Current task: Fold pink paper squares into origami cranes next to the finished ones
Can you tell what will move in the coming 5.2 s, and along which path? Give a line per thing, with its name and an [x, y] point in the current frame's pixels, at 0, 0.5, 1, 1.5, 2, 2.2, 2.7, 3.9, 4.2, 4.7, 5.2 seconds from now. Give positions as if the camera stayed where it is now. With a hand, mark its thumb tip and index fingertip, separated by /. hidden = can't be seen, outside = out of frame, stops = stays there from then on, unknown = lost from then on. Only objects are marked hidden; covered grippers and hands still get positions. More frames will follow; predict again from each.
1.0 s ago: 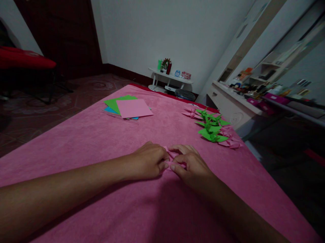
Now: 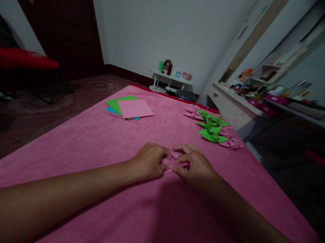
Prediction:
left hand: [166, 166]/[168, 163] [173, 166]/[162, 170] [172, 167]/[164, 171] [174, 167]/[170, 170] [173, 167]/[175, 167] [171, 167]/[170, 169] [170, 165]/[163, 173] [166, 166]/[161, 171] [167, 165]/[161, 171] [166, 163]/[160, 171] [165, 166]/[161, 169]
right hand: [175, 166]/[175, 168] [182, 165]/[181, 168] [188, 166]/[186, 169] [189, 166]/[189, 165] [184, 166]/[182, 158] [182, 166]/[178, 160] [175, 166]/[176, 171] [174, 165]/[178, 173] [175, 166]/[178, 172] [173, 166]/[174, 168] [174, 168]/[179, 175]

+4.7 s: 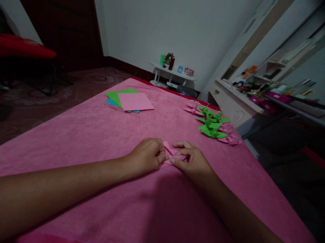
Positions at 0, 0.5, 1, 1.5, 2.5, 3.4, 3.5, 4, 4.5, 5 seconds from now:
left hand: [166, 155]/[159, 162] [164, 157]/[160, 161] [165, 160]/[160, 161] [166, 161]/[162, 162] [165, 162]/[162, 161] stops
right hand: [172, 158]/[173, 161] [172, 160]/[177, 167] [172, 162]/[175, 167] [172, 162]/[174, 166] [171, 164]/[172, 167] [169, 166]/[173, 170] [169, 166]/[173, 170] [170, 168]/[170, 168] [170, 166]/[171, 172] [170, 165]/[174, 170]

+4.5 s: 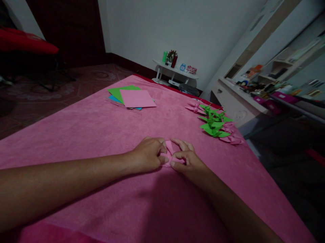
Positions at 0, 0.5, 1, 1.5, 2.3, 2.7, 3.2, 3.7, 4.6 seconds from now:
partly folded pink origami paper: [170, 154] [170, 153] [168, 155] [165, 152] [181, 137] [180, 140] [181, 145] stops
left hand: [166, 160]/[163, 160] [164, 159]/[163, 160] [154, 152]/[163, 148] [155, 163]/[143, 164] [180, 134]/[171, 140] [178, 133]/[171, 143] [179, 139]/[172, 148] [181, 142]/[175, 148] [182, 144]/[177, 149]
right hand: [172, 163]/[173, 169] [171, 162]/[175, 167] [172, 163]/[174, 148] [173, 160]/[183, 160] [182, 138]/[183, 132] [180, 142]/[185, 132] [177, 143]/[183, 133] [176, 145]/[184, 133] [179, 146]/[183, 134]

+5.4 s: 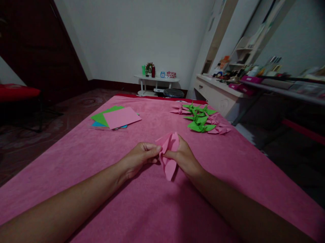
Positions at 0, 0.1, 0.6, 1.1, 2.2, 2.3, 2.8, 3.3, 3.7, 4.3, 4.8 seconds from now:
partly folded pink origami paper: [169, 153] [169, 153] [168, 152] [168, 154] [168, 156] [168, 156] [163, 147] [157, 141] [156, 142] [160, 144] [161, 144]
left hand: [162, 149]/[162, 157] [163, 150]/[162, 158] [164, 156]/[161, 159] [165, 164]/[160, 163] [169, 156]/[165, 159] [169, 155]/[167, 153] [165, 154]/[162, 150] [162, 150]/[163, 145] [163, 151]/[165, 148] stops
right hand: [164, 153]/[167, 140] [165, 152]/[167, 141] [166, 152]/[166, 142] [166, 153]/[165, 144] [168, 150]/[166, 149] [167, 151]/[166, 150] [167, 145]/[171, 133] [166, 144]/[168, 142] [166, 148]/[167, 142] [168, 155]/[165, 146] [167, 155]/[164, 147]

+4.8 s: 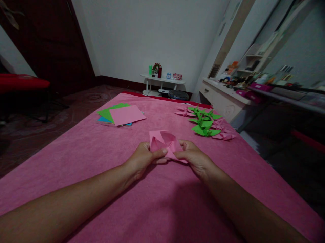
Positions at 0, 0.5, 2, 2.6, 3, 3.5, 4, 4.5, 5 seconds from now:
partly folded pink origami paper: [166, 144] [154, 135] [157, 135] [164, 143] [165, 151] [168, 154] [170, 155] [170, 159] [168, 163]
left hand: [170, 151]/[169, 149] [159, 139]/[157, 139] [161, 141]/[160, 136] [164, 145]/[160, 147] [165, 146]/[162, 153] [169, 150]/[169, 145] [169, 154]/[171, 139] [170, 156]/[171, 144] [171, 160]/[169, 155]
right hand: [172, 157]/[168, 148] [174, 142]/[177, 139] [172, 143]/[179, 136] [180, 137]/[178, 135] [171, 148]/[174, 139] [176, 146]/[174, 137] [178, 144]/[175, 135] [178, 151]/[172, 147] [177, 151]/[173, 149]

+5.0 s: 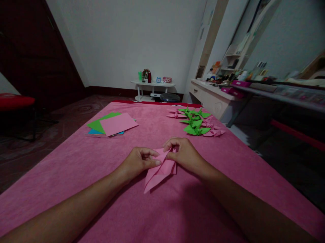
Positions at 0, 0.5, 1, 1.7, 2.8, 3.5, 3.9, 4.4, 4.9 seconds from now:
partly folded pink origami paper: [161, 167] [163, 164] [162, 164] [163, 163] [160, 160] [160, 163] [160, 164] [159, 159] [155, 166]
left hand: [163, 164]/[161, 159] [162, 161]/[162, 159] [161, 161]/[160, 158] [162, 162]/[162, 160] [159, 157]/[158, 158] [157, 157]/[159, 159] [157, 157]/[159, 158] [157, 154]/[157, 157] [155, 158]/[158, 159]
right hand: [168, 154]/[165, 153] [172, 151]/[169, 152] [173, 152]/[167, 152] [173, 149]/[170, 149] [174, 143]/[170, 143] [166, 148]/[167, 146] [167, 145]/[167, 148] [177, 132]/[169, 136] [164, 157]/[161, 155]

